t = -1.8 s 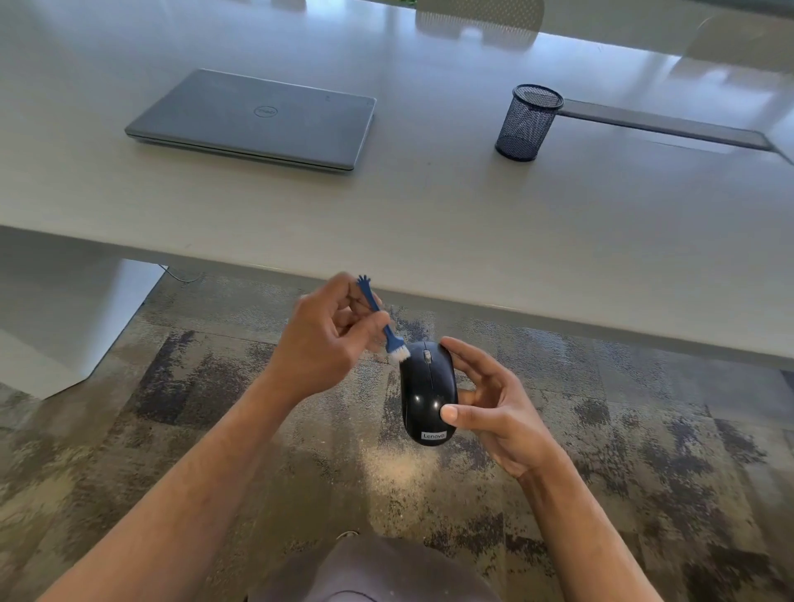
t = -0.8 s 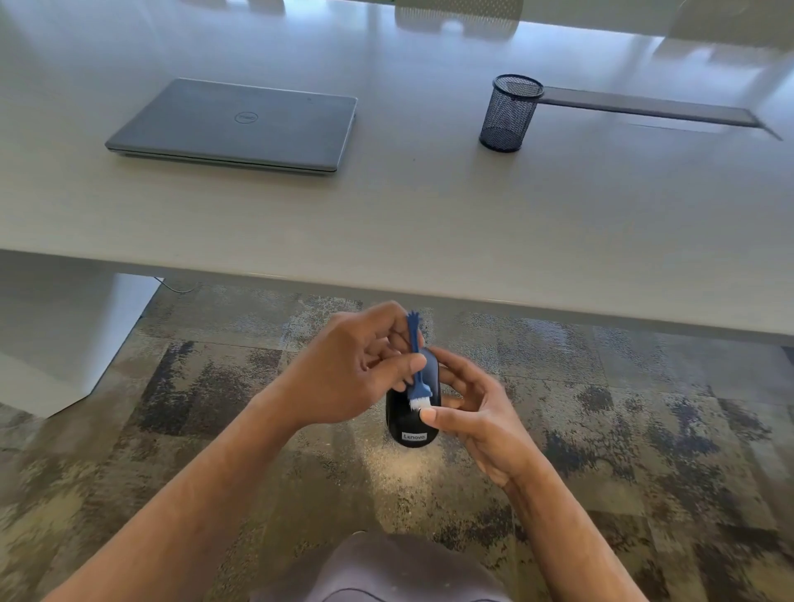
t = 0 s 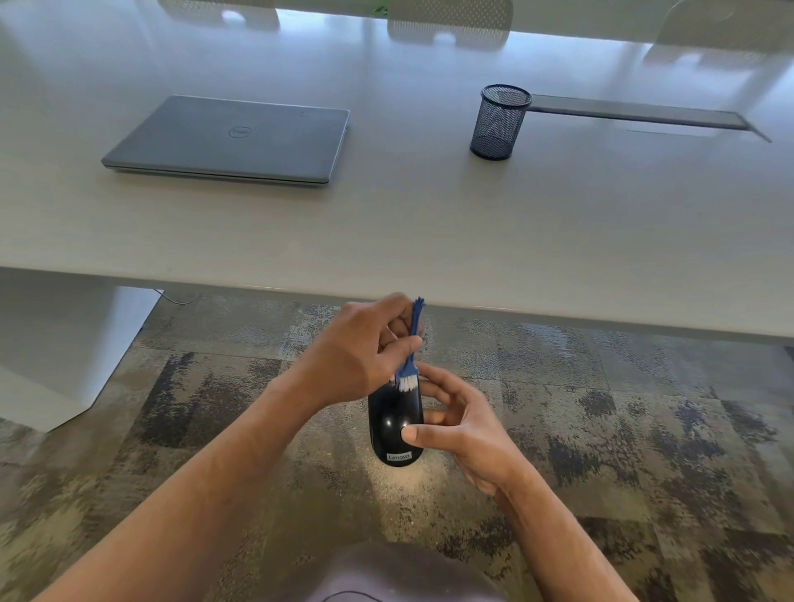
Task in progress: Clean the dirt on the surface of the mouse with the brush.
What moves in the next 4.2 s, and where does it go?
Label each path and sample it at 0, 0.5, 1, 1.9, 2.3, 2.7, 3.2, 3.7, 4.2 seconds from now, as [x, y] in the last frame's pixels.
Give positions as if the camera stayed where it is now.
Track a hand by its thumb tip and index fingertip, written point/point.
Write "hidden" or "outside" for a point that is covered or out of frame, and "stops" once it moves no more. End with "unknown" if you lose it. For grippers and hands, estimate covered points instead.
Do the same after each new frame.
black computer mouse: [396, 417] [401, 415] [406, 411] [412, 409] [412, 409] [421, 401] [426, 401] stops
small blue brush: [412, 344] [421, 333] [401, 320] [388, 323] [394, 323] [390, 321] [401, 322] [406, 325] [412, 325]
left hand: [416, 339]/[409, 330] [425, 325]/[417, 320] [402, 313]/[397, 308] [384, 315]/[380, 308] [400, 320]/[398, 309] [393, 315]/[400, 304] [400, 317]/[410, 302] [407, 320]/[417, 304] [410, 321]/[421, 303]
right hand: [402, 438]/[406, 369] [407, 437]/[411, 371] [416, 433]/[416, 367] [422, 433]/[420, 368] [422, 432]/[421, 366] [430, 427]/[430, 362] [434, 428]/[436, 361] stops

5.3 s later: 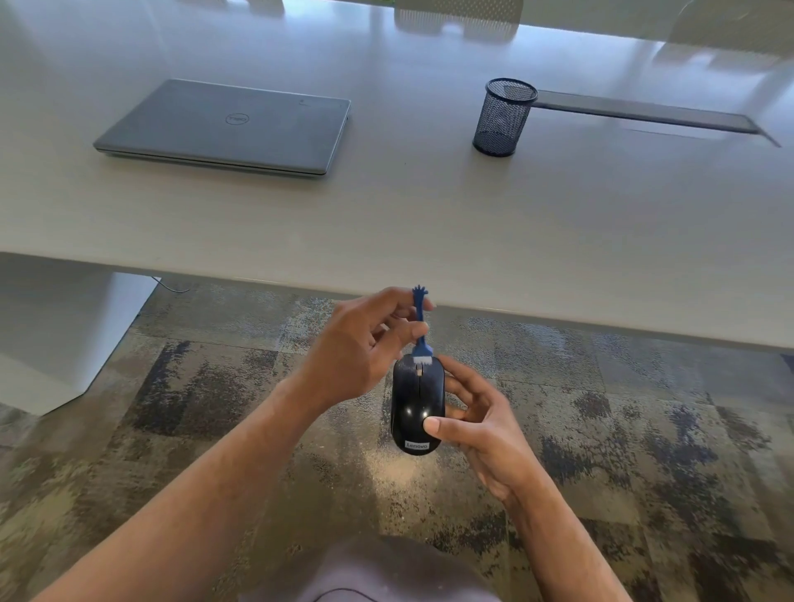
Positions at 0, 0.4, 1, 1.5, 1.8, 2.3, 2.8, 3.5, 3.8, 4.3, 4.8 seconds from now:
small blue brush: [421, 325] [408, 320] [414, 321] [413, 318] [401, 326] [398, 326] [402, 328] [414, 330] [420, 340] [423, 343] [431, 348]
left hand: [419, 326]/[430, 306] [411, 319]/[423, 295] [418, 321]/[429, 296] [414, 317]/[425, 289] [400, 324]/[411, 297] [398, 323]/[407, 298] [401, 326]/[411, 299] [416, 331]/[421, 302] [416, 342]/[426, 313] [423, 344]/[431, 315] [430, 348]/[437, 319]

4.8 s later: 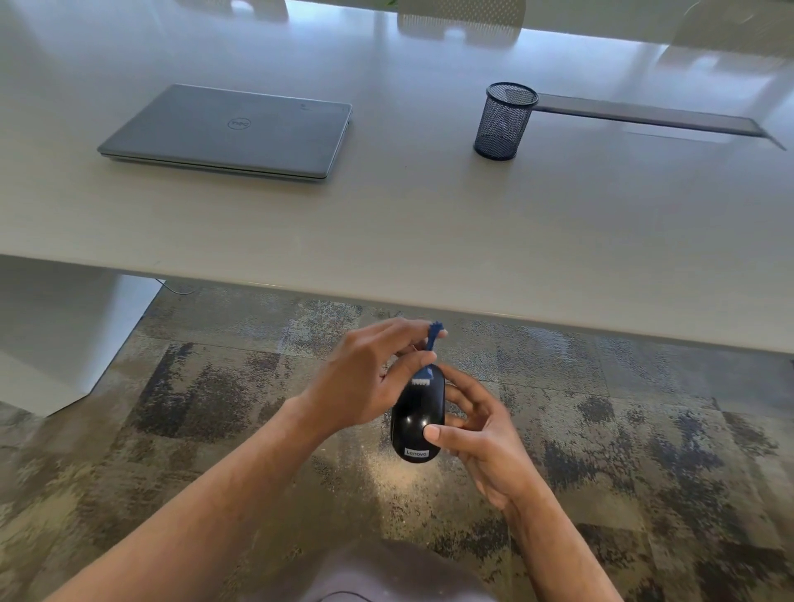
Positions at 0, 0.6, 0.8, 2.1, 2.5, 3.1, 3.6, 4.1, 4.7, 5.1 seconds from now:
small blue brush: [428, 353] [425, 355] [413, 348] [408, 341] [411, 346] [416, 344] stops
left hand: [427, 353]/[435, 323] [424, 355]/[431, 328] [410, 346]/[417, 323] [405, 342]/[412, 317] [411, 347]/[419, 321] [414, 345]/[422, 318] [419, 349]/[426, 324] stops

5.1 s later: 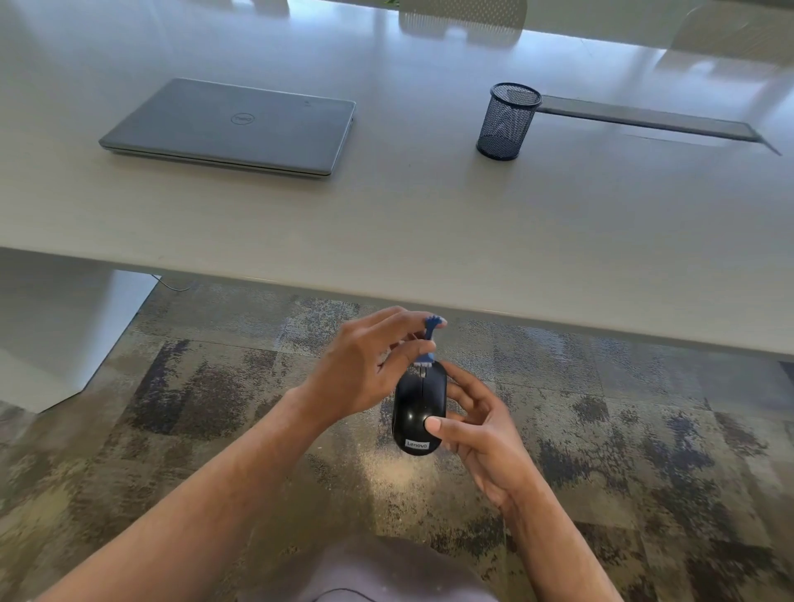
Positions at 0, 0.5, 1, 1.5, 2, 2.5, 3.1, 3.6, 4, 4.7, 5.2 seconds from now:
small blue brush: [427, 343] [421, 335] [424, 342] [429, 334] [428, 333] [404, 330] [407, 319] [426, 336] [421, 329] [421, 335] [428, 332]
left hand: [426, 343]/[436, 316] [422, 337]/[431, 309] [425, 342]/[432, 316] [425, 331]/[439, 305] [429, 332]/[441, 305] [405, 325]/[418, 298] [409, 318]/[418, 290] [427, 334]/[439, 307] [421, 328]/[431, 301] [419, 334]/[430, 309] [427, 332]/[437, 305]

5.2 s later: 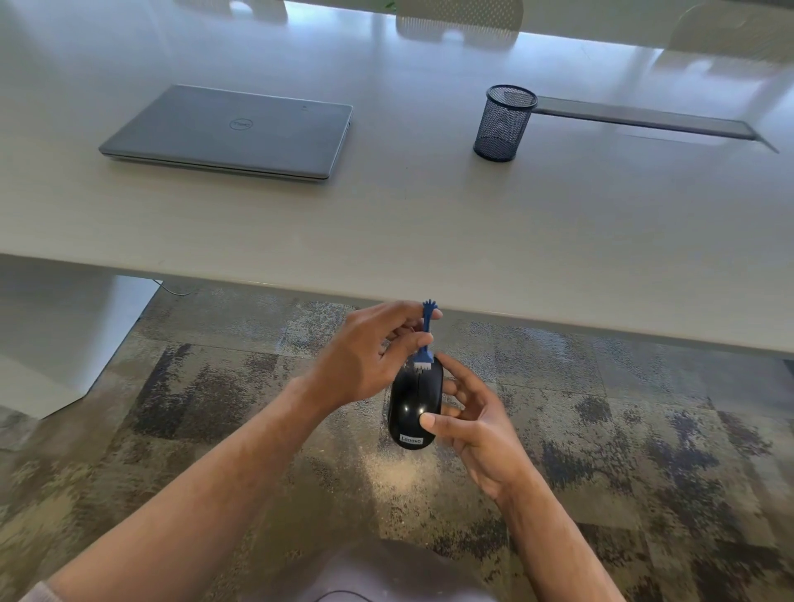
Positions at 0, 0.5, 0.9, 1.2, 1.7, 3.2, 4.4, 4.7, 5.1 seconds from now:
small blue brush: [426, 334] [425, 331] [410, 329] [421, 330] [429, 327] [419, 323] [413, 335] [395, 317] [393, 315]
left hand: [424, 333]/[434, 307] [425, 333]/[435, 305] [411, 326]/[420, 302] [423, 331]/[432, 305] [429, 326]/[438, 301] [421, 322]/[433, 301] [415, 331]/[420, 310] [401, 318]/[403, 302] [396, 310]/[397, 297]

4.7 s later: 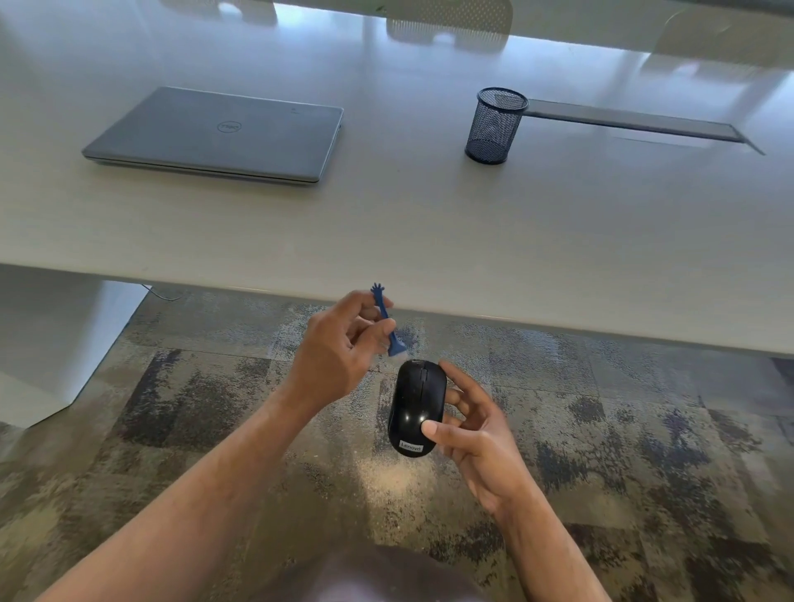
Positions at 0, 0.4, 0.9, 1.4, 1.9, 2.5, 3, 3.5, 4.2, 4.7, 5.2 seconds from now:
black computer mouse: [417, 408] [410, 415] [411, 411] [413, 413] [415, 413] [413, 411] [414, 415] [416, 419] [418, 420] [411, 424] [410, 429]
small blue brush: [387, 323] [385, 321] [399, 320] [407, 330] [402, 338] [415, 343] [412, 338] [392, 333] [387, 345] [393, 343] [429, 378]
left hand: [393, 324]/[396, 308] [389, 315]/[389, 303] [402, 317]/[403, 302] [414, 331]/[416, 312] [402, 337]/[410, 318] [418, 345]/[425, 322] [416, 342]/[424, 320] [394, 332]/[400, 319] [390, 346]/[392, 338] [392, 337]/[393, 330] [428, 368]/[431, 357]
right hand: [422, 439]/[435, 369] [416, 449]/[425, 374] [415, 441]/[426, 371] [417, 441]/[428, 371] [420, 443]/[430, 373] [418, 438]/[430, 369] [418, 442]/[431, 372] [421, 450]/[431, 378] [424, 450]/[434, 379] [418, 454]/[427, 382] [416, 460]/[425, 384]

